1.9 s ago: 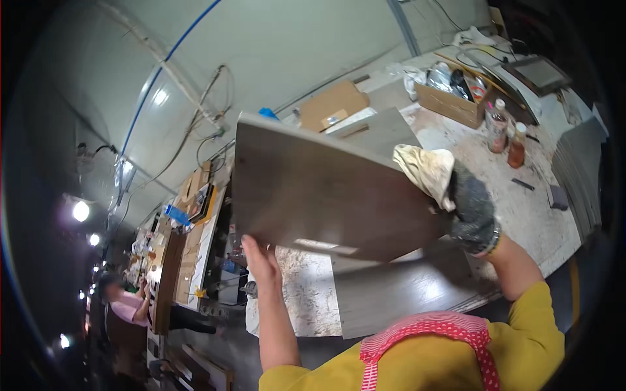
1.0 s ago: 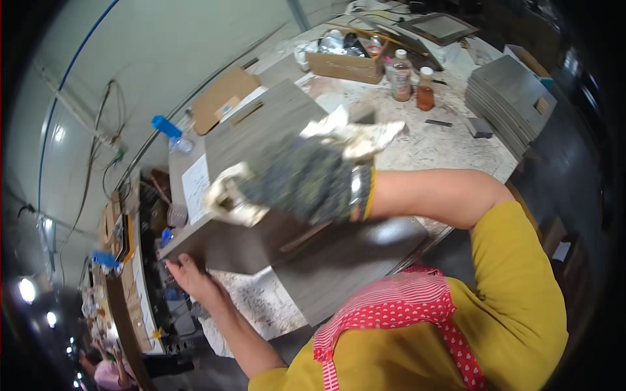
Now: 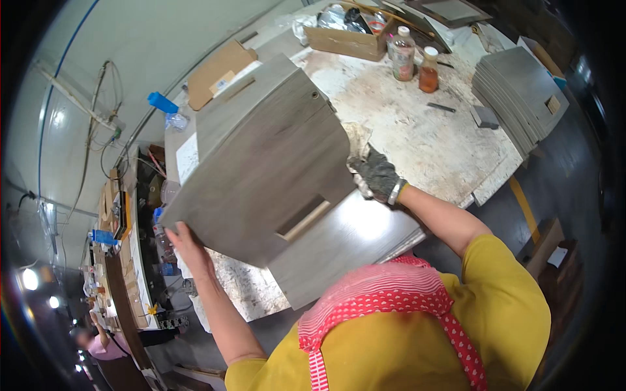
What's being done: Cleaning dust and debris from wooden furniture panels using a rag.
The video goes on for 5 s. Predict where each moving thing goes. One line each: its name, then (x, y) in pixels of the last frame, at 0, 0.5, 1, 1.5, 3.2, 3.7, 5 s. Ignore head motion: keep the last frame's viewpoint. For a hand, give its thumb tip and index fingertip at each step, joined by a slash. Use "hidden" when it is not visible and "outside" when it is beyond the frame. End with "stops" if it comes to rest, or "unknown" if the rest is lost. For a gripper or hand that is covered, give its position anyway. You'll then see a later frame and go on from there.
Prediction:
grey wooden panel with slot: (269, 181) (305, 217) (282, 209) (285, 206) (289, 187) (286, 185) (258, 120)
stained white rag: (358, 147) (411, 200) (372, 135) (362, 115) (300, 211) (359, 134) (352, 183)
left hand: (178, 224)/(173, 217) (215, 254)/(215, 248) (194, 232)/(193, 222) (204, 226)/(202, 216) (211, 236)/(208, 226) (211, 238)/(206, 226) (269, 236)/(250, 229)
right hand: (351, 167)/(351, 162) (413, 220)/(402, 206) (395, 196)/(375, 172) (363, 138)/(357, 131) (313, 214)/(305, 207) (349, 154)/(347, 138) (360, 204)/(355, 197)

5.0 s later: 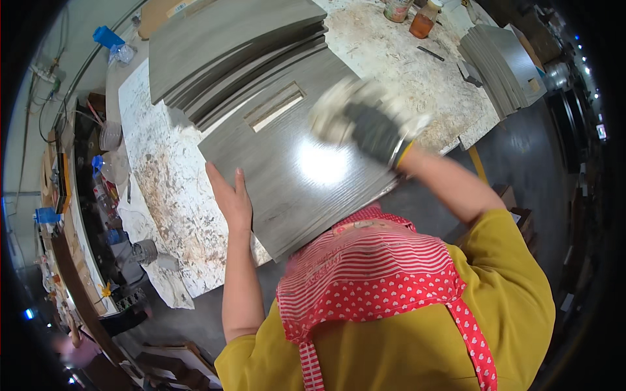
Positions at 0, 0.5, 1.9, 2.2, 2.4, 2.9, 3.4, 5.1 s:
grey wooden panel with slot: (298, 152) (298, 152) (200, 208) (195, 210) (233, 200) (305, 157) (306, 151) (298, 121)
stained white rag: (342, 108) (349, 108) (201, 90) (354, 113) (386, 117) (410, 112) (355, 73) (446, 101)
left hand: (236, 171)/(210, 164) (207, 190)/(199, 180) (37, 181)/(108, 115) (111, 235)/(108, 219) (161, 238)/(159, 229) (232, 204)/(212, 191) (243, 208)/(223, 190) (218, 168)/(215, 157)
right hand: (351, 130)/(344, 123) (368, 122)/(361, 108) (290, 90)/(255, 94) (349, 101)/(338, 90) (388, 94)/(385, 88) (408, 93)/(411, 88) (368, 86)/(363, 75) (449, 93)/(444, 82)

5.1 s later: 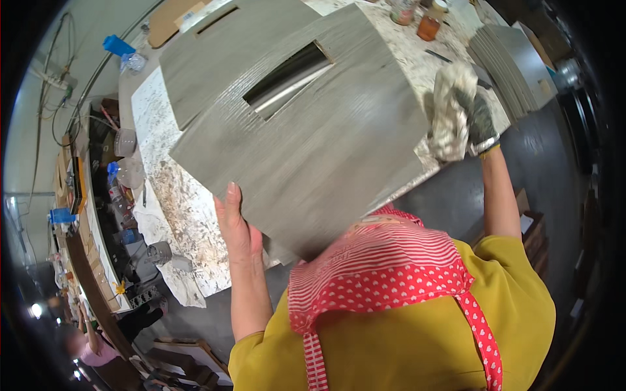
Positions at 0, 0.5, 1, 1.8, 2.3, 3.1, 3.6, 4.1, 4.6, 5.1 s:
grey wooden panel with slot: (303, 137) (316, 150) (317, 141) (356, 144) (347, 208) (358, 184) (348, 177) (343, 145) (370, 135) (419, 160)
stained white rag: (452, 109) (436, 123) (403, 66) (456, 26) (246, 171) (388, 72) (306, 109) (210, 85) (492, 7) (404, 87)
left hand: (228, 185)/(225, 172) (238, 198)/(227, 180) (251, 200)/(235, 179) (253, 168)/(241, 133) (286, 204)/(271, 169) (274, 214)/(263, 175) (254, 186)/(255, 158) (246, 140)/(246, 115) (245, 131)/(240, 107) (157, 188)/(205, 177)
right hand: (455, 101)/(450, 90) (434, 122)/(432, 108) (397, 88)/(393, 82) (482, 80)/(488, 38) (324, 237)/(241, 214) (451, 136)/(410, 44) (371, 193)/(312, 101) (205, 123)/(194, 113) outside (433, 64)/(445, 54)

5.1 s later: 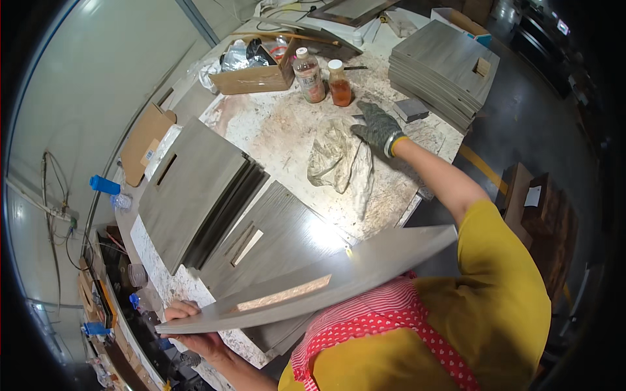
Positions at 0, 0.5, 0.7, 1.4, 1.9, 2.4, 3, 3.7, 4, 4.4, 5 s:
grey wooden panel with slot: (313, 283) (316, 299) (317, 300) (324, 298) (320, 297) (316, 297) (277, 280) (271, 297) (272, 291) (277, 264) (285, 231)
stained white rag: (340, 164) (340, 164) (340, 164) (340, 164) (340, 164) (340, 164) (283, 136) (171, 277) (151, 287) (167, 257) (461, 161)
small bottle of amber liquid: (339, 85) (339, 85) (338, 82) (356, 132) (349, 100) (347, 82) stops
left hand: (160, 335)/(186, 320) (164, 329)/(183, 326) (173, 319)/(184, 322) (177, 320)/(187, 325) (176, 321)/(184, 323) (175, 315)/(184, 319) (172, 319)/(192, 300) (173, 290)/(180, 269) (170, 281)/(182, 259) (170, 278)/(169, 261) (157, 288)/(160, 258)
right hand: (353, 131)/(364, 109) (341, 94)/(355, 71) (331, 92)/(341, 74) (362, 133)/(358, 127) (360, 116)/(352, 96) (346, 92)/(351, 75) (302, 120)/(285, 88) (206, 291)/(174, 283) (195, 284)/(169, 276) (225, 280)/(219, 263) (470, 159)/(473, 128)

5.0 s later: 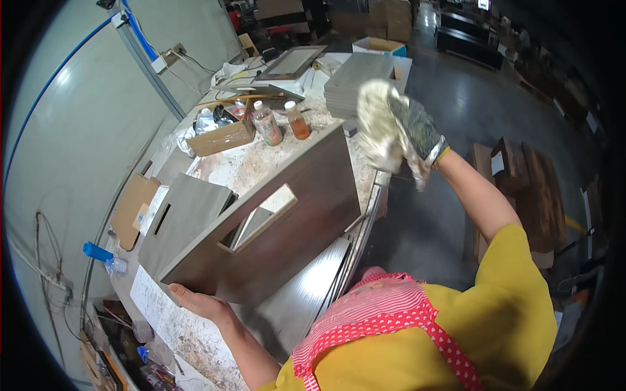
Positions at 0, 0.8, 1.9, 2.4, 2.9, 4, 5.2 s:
grey wooden panel with slot: (274, 225) (262, 224) (192, 295) (192, 255) (221, 255) (177, 280) (204, 285)
stained white rag: (383, 127) (343, 162) (273, 177) (251, 176) (296, 208) (196, 200) (243, 174)
left hand: (169, 289)/(170, 272) (166, 296)/(165, 281) (92, 330)/(90, 317) (119, 317)/(121, 304) (148, 347)/(140, 334) (129, 348)/(88, 322) (142, 371)/(137, 361)
right hand: (389, 123)/(382, 102) (339, 174)/(344, 156) (294, 180)/(283, 156) (261, 216)/(254, 201) (296, 211)/(292, 213) (240, 230)/(219, 204) (266, 203)/(253, 184)

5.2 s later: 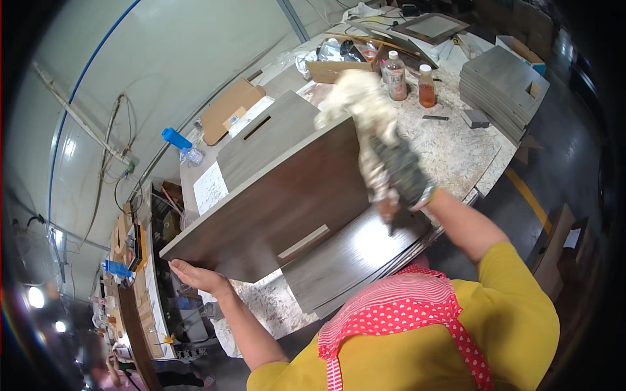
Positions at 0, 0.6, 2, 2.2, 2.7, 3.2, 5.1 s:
grey wooden panel with slot: (274, 205) (282, 208) (257, 256) (265, 250) (313, 213) (337, 238) (338, 237)
stained white rag: (364, 117) (373, 190) (311, 212) (318, 210) (359, 147) (380, 149) (376, 167)
left hand: (170, 264)/(169, 252) (180, 261)/(180, 250) (231, 247)/(242, 245) (237, 246)/(245, 246) (182, 261)/(208, 267) (262, 271)/(262, 266) (297, 266)/(293, 253)
right hand: (375, 156)/(371, 132) (374, 209)/(373, 197) (303, 188)/(279, 181) (303, 184)/(280, 183) (379, 157)/(367, 136) (394, 143)/(384, 133) (381, 194)/(382, 188)

